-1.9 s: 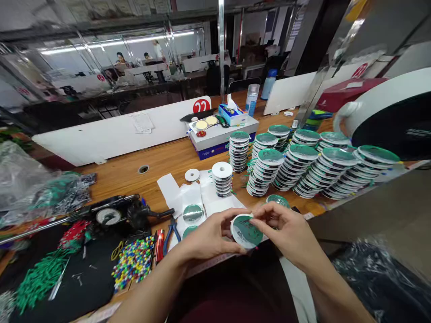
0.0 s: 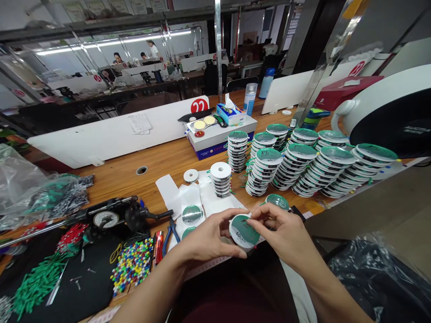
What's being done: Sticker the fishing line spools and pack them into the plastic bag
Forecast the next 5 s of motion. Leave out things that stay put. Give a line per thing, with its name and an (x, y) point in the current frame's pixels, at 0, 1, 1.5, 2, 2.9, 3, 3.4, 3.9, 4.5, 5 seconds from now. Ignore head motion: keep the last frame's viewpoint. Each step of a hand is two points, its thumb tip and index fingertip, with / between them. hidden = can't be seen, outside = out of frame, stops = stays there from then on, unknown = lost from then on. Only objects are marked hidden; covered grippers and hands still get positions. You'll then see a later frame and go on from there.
white fishing line spool: (244, 231) (245, 229) (281, 200) stops
white fishing line spool: (220, 170) (220, 170) (220, 170) (220, 170) (220, 170) (220, 170) (220, 170) (220, 170) (219, 173) (232, 225)
round green sticker: (245, 230) (245, 226) (281, 200) stops
round green sticker: (191, 215) (191, 215) (191, 215) (191, 215) (212, 224) (212, 224) (216, 227) (206, 241) (235, 227) (236, 225)
round green sticker: (189, 233) (189, 233) (189, 233) (189, 233) (211, 254) (212, 255) (217, 261) (209, 248) (200, 234) (200, 234)
white sticker backing strip: (191, 222) (191, 222) (191, 222) (191, 222) (210, 238) (210, 238) (215, 243) (195, 216) (188, 207) (188, 207)
left hand: (250, 262)/(254, 216) (238, 205)/(237, 213) (197, 197)/(199, 196) (176, 209)/(178, 208) (207, 211)/(210, 221) unknown
right hand: (248, 218)/(252, 220) (255, 227)/(251, 215) (280, 200)/(283, 194) (194, 254)/(192, 252) (211, 227)/(209, 215) (211, 224)/(208, 216) (213, 221)/(211, 216) (215, 239)/(211, 245) (244, 224)/(246, 213) (236, 214)/(237, 202)

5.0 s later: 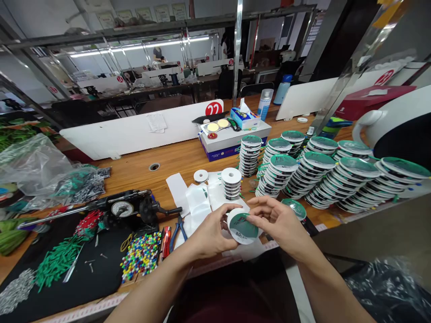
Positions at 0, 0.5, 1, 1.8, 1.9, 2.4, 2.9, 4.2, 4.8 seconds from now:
white fishing line spool: (242, 226) (242, 226) (242, 227) (243, 220) (247, 222) (281, 216) (293, 202) (293, 206) (293, 206)
round green sticker: (244, 227) (243, 225) (242, 226) (242, 219) (247, 220) (280, 214) (293, 201) (293, 205) (293, 205)
white sticker backing strip: (198, 208) (198, 208) (198, 208) (198, 208) (198, 208) (198, 208) (198, 208) (200, 213) (217, 213)
left hand: (242, 243)/(244, 210) (245, 248)/(247, 215) (245, 247)/(248, 214) (248, 230)/(245, 210) (249, 227)/(250, 213) (251, 207)/(251, 210) (228, 201)/(226, 198) (196, 212)/(194, 239) (218, 212)/(218, 213)
right hand: (247, 215)/(248, 204) (246, 216)/(248, 212) (247, 215)/(249, 214) (251, 221)/(251, 211) (255, 224)/(253, 215) (289, 216)/(285, 210) (281, 212)/(305, 191) (233, 237)/(220, 234) (228, 232)/(219, 228)

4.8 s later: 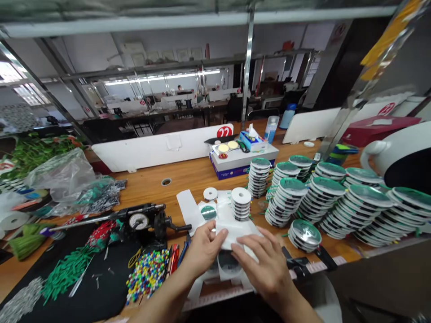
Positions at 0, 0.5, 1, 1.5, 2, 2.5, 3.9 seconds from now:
white fishing line spool: (241, 196) (241, 196) (241, 196) (242, 194) (258, 239) (263, 238) (264, 239)
round green sticker: hidden hidden (239, 273) (274, 259) (262, 239) (264, 237) (265, 238)
white sticker backing strip: (232, 230) (222, 223) (191, 189) (187, 193) stops
left hand: (233, 229)/(231, 231) (225, 219)/(222, 219) (184, 191)/(180, 176) (244, 205)/(238, 187) (266, 261)/(259, 223) (271, 263)/(263, 224) (274, 264)/(264, 225)

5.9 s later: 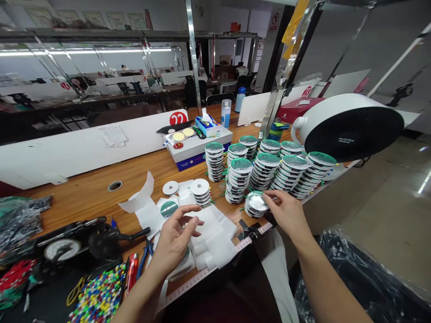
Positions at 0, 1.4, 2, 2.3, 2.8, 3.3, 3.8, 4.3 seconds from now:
white fishing line spool: (199, 187) (199, 187) (199, 187) (199, 187) (199, 187) (199, 187) (199, 187) (199, 207)
round green sticker: (169, 209) (176, 238) (174, 233) (169, 226) (187, 236) (178, 242) (205, 248) (220, 234)
round green sticker: hidden (183, 257) (193, 245) (182, 250) (192, 258) (182, 246) (174, 236) (174, 236)
round green sticker: hidden hidden hidden (195, 279) (196, 286) (187, 271) (179, 260) (179, 260)
white sticker backing strip: (174, 226) (183, 249) (191, 240) (185, 251) (195, 257) (183, 230) (178, 233) (178, 233)
left hand: (199, 215)/(199, 209) (159, 230)/(164, 251) (157, 226)/(165, 240) (174, 223)/(173, 226) (178, 220)/(173, 241) (172, 214)/(165, 235) (182, 199)/(178, 189) (201, 222)/(199, 192)
right hand: (264, 193)/(264, 194) (185, 255)/(190, 255) (195, 255)/(189, 258) (188, 280)/(184, 261) (192, 225)/(183, 220) (188, 232)/(178, 238) (219, 243)/(215, 246) (226, 225)/(227, 214)

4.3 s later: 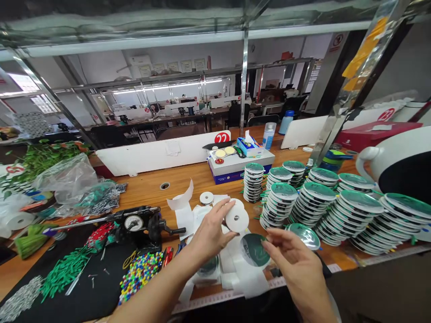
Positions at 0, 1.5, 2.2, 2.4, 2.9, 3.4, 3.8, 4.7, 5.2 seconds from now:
white fishing line spool: (236, 216) (227, 247) (308, 228) (305, 234) stops
round green sticker: (255, 249) (229, 246) (308, 227) (305, 233) stops
round green sticker: (208, 237) (208, 237) (208, 237) (208, 237) (208, 237) (214, 237) (203, 240) (220, 241) (226, 252)
round green sticker: (208, 266) (208, 266) (208, 266) (208, 266) (208, 266) (215, 262) (217, 265) (224, 275) (205, 262)
white sticker backing strip: (206, 249) (206, 249) (206, 249) (206, 249) (206, 249) (206, 235) (198, 234) (215, 239) (201, 230)
left hand: (236, 232)/(237, 202) (232, 255)/(232, 233) (226, 227)/(228, 225) (213, 221)/(215, 222) (194, 226)/(196, 226) (196, 227)/(195, 239) (195, 223)/(194, 242) (221, 232)/(220, 235) (199, 218)/(197, 202)
right hand: (263, 241)/(264, 232) (237, 243)/(241, 229) (318, 228)/(316, 224) (314, 228)/(317, 225) (209, 275)/(203, 270) (216, 265)/(215, 264) (221, 246)/(224, 249) (222, 240)/(220, 240) (238, 252)/(236, 251)

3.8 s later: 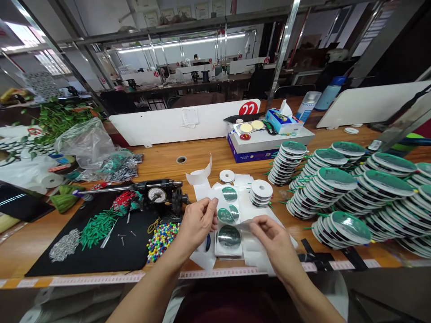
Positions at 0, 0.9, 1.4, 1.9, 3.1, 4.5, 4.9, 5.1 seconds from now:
white fishing line spool: (262, 188) (262, 188) (262, 188) (264, 185) (267, 222) (355, 214) (359, 224) (359, 224)
round green sticker: (226, 216) (247, 220) (254, 232) (280, 231) (269, 222) (355, 213) (359, 223) (359, 223)
round green sticker: (237, 240) (247, 251) (222, 234) hidden hidden hidden (222, 232) (222, 232)
white sticker backing strip: (229, 214) (245, 220) (223, 207) (227, 196) stops
left hand: (220, 200)/(217, 218) (252, 212)/(246, 214) (218, 193)/(217, 178) (265, 198)/(262, 174) (277, 248)/(272, 209) (251, 193)/(247, 191) (223, 192)/(222, 194) (217, 199)/(216, 200)
right hand: (248, 225)/(248, 227) (250, 219)/(248, 219) (268, 233)/(266, 233) (289, 226)/(291, 220) (276, 215)/(277, 212) (379, 216)/(373, 216) (256, 228)/(258, 230) (224, 226)/(230, 220)

